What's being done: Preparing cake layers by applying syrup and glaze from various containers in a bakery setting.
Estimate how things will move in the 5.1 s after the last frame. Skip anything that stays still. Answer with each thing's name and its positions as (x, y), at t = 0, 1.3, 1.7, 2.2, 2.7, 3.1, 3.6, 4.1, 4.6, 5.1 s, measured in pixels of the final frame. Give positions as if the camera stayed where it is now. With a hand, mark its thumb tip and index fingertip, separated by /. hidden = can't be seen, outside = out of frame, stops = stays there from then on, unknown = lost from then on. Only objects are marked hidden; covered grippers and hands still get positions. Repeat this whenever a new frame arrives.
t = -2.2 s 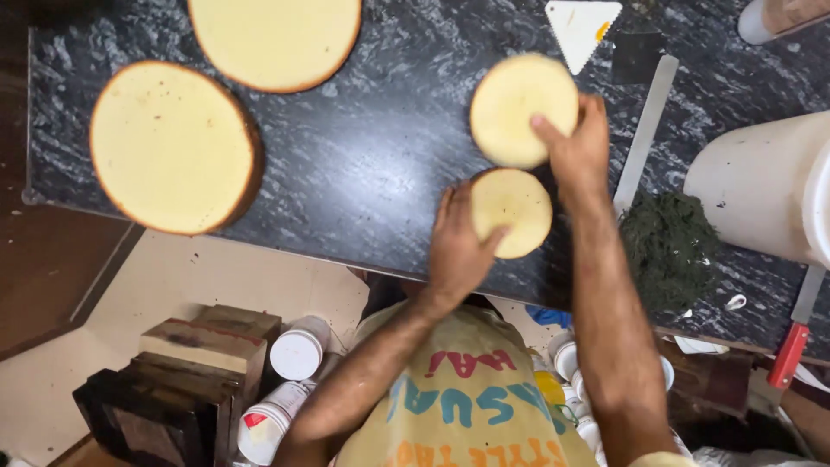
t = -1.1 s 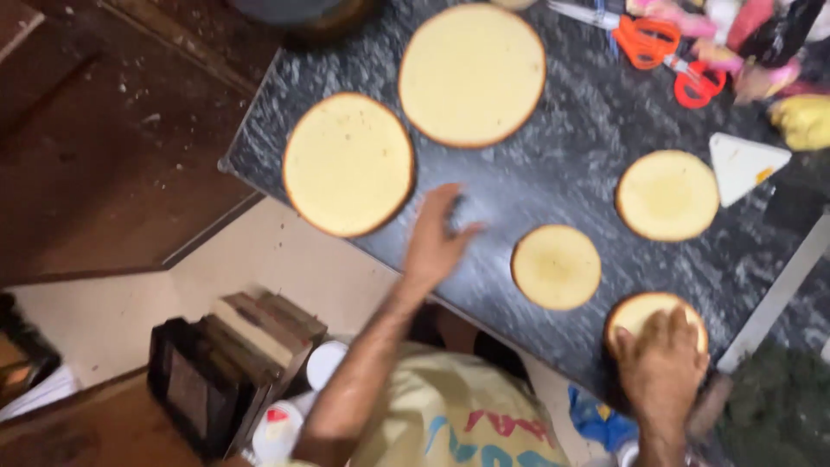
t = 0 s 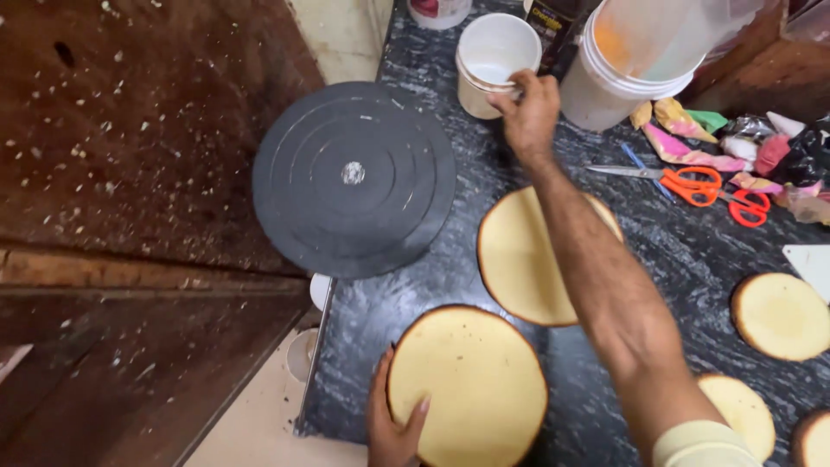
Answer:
large cracked cake layer: (545, 256) (552, 246) (539, 245) (583, 254) (504, 208) (511, 214) stops
large speckled cake layer: (467, 387) (457, 378) (462, 389) (462, 389) (462, 389) (446, 375) (448, 374) (394, 394) (403, 368) (400, 361)
large plain cake layer: hidden hidden hidden hidden hidden hidden (379, 300) (473, 351) (545, 323) (535, 323)
small white plastic tub: (498, 62) hidden hidden hidden (640, 157) stops
left hand: (423, 397)/(386, 358) (388, 359)/(360, 336) (488, 225)/(446, 206) (497, 194)/(549, 216) (445, 190)/(454, 181) (395, 362)/(356, 336) (413, 367)/(403, 331) (323, 388)/(326, 345) (340, 354)/(345, 328) (332, 315)/(301, 286)
right hand: (489, 99)/(513, 80) (596, 275)/(596, 264) (585, 278)/(576, 268) (623, 293)/(600, 277) (537, 240)/(533, 220) (536, 365)/(542, 348) (513, 334)/(495, 340) (532, 352)/(500, 348) (590, 339)/(594, 316) (577, 329)/(628, 308)

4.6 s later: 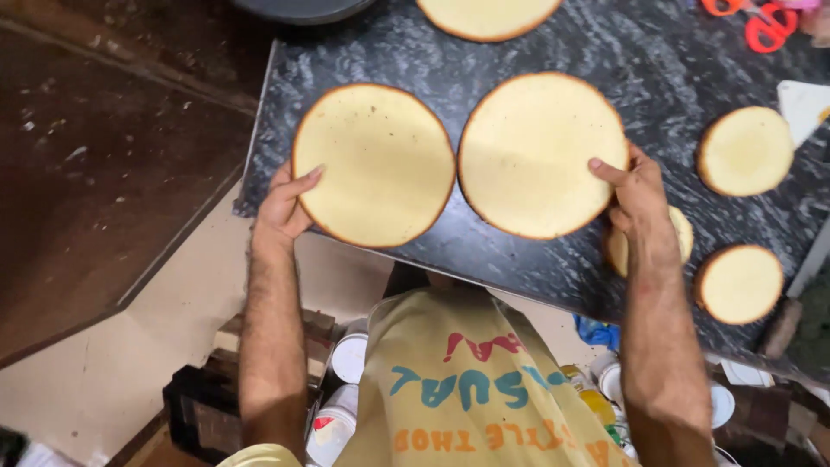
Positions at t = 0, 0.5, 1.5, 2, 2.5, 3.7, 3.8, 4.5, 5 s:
large cracked cake layer: (488, 10) (488, 10) outside outside hidden hidden hidden hidden hidden
large speckled cake layer: (373, 165) (357, 142) (369, 135) stops
large plain cake layer: (543, 154) (533, 148) (556, 137) (519, 139) stops
dark green cloth: outside outside outside outside outside (813, 334) (826, 331) (817, 355) outside
left hand: (316, 173)/(322, 149) (300, 122)/(259, 81) (564, 31)/outside (661, 333)/(706, 287) outside outside outside outside outside
right hand: (590, 161)/(599, 137) (577, 145)/(641, 116) (519, 147)/(555, 100) outside outside outside outside outside outside

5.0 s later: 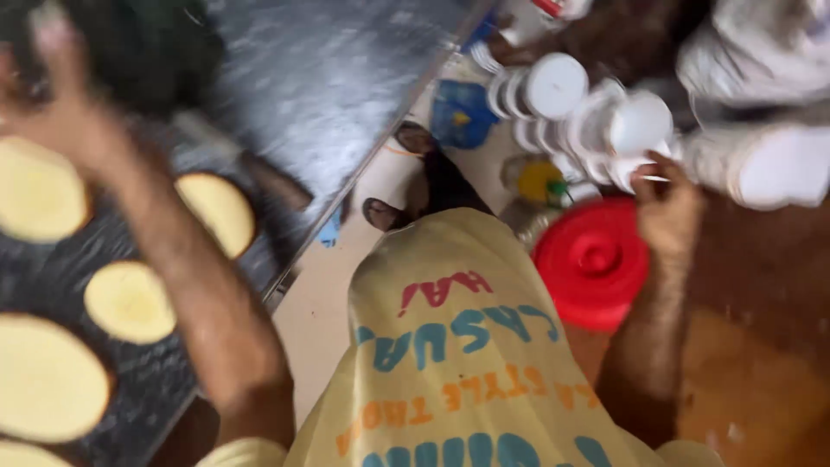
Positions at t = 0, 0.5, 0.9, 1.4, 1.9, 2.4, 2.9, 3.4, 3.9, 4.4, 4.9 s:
dark green cloth: (136, 54) (141, 11) stops
small white pail with handle: (638, 123) (638, 123) (625, 135) (550, 180) (411, 99) outside outside outside outside outside outside
left hand: (63, 42)/(11, 46) (349, 169)/(356, 157) (489, 231)/(474, 210) (508, 264)/(465, 200) (391, 155)/(340, 98) (397, 50)/(350, 14) (397, 9)/outside (404, 7)/outside (410, 8)/outside (409, 0)/outside (400, 3)/outside
right hand: (635, 179)/(645, 157) (576, 180)/(571, 177) (590, 163)/(582, 162) (597, 190)/(593, 169) (396, 103)/(391, 95) outside outside outside outside outside outside

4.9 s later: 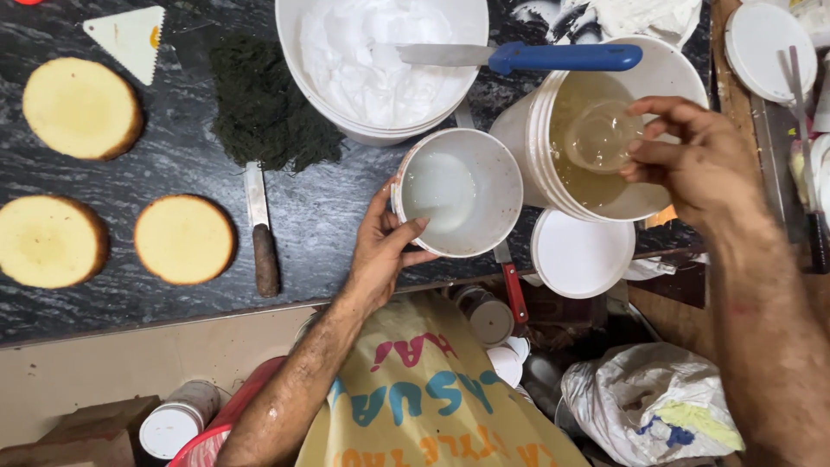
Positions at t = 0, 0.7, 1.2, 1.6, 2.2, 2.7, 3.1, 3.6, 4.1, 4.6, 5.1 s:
clear plastic cup: (604, 137) (551, 173) (575, 156) (589, 136) (592, 141) (601, 147) (589, 141) (597, 141) (633, 115) (589, 146) (602, 143)
right hand: (637, 151)/(631, 116) (563, 198)/(563, 189) (590, 155)/(574, 132) (622, 148)/(612, 115) (609, 175)/(617, 158) (607, 151)/(592, 133) (613, 152)/(605, 122) (625, 151)/(633, 120) (656, 121)/(656, 95) (610, 156)/(594, 122) (644, 153)/(646, 117)

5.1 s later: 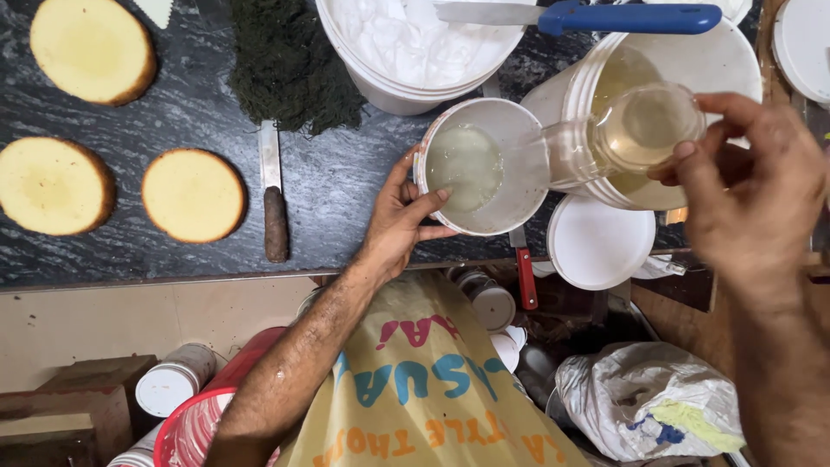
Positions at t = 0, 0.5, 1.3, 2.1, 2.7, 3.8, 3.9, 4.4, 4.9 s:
small white pail with handle: (484, 166) (485, 166) (485, 166) (488, 168) (488, 171) (493, 168) (495, 169) (493, 169) (482, 185)
clear plastic cup: (647, 127) (683, 98) (652, 123) (645, 113) (649, 126) (615, 149) (632, 132) (718, 109) (657, 155)
right hand: (691, 141)/(700, 102) (709, 108)/(710, 82) (687, 139)/(692, 96) (665, 108)/(640, 96) (687, 142)/(684, 102) (619, 167)/(605, 133) (641, 153)/(628, 118) (748, 134)/(773, 106) (673, 198)/(699, 187)

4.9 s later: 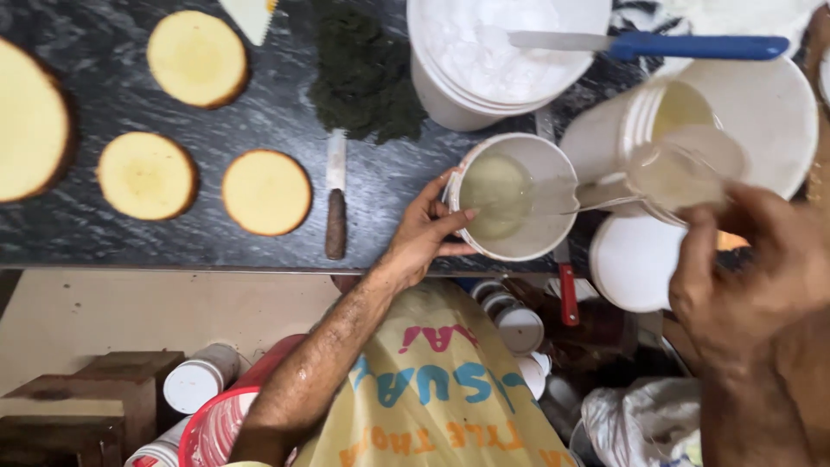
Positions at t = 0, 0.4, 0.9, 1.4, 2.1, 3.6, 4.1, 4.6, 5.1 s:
small white pail with handle: (512, 196) (486, 198) stops
clear plastic cup: (682, 170) (546, 212) (549, 217) (552, 222) hidden hidden hidden hidden hidden
white flip-top flavoring bottle: hidden outside outside outside outside (334, 115) (315, 131) hidden hidden
left hand: (470, 214)/(455, 171) (425, 210)/(419, 181) outside outside outside (393, 156)/(429, 131) (350, 142)/(314, 59) unknown
right hand: (697, 211)/(723, 200) (591, 231)/(595, 202) unknown

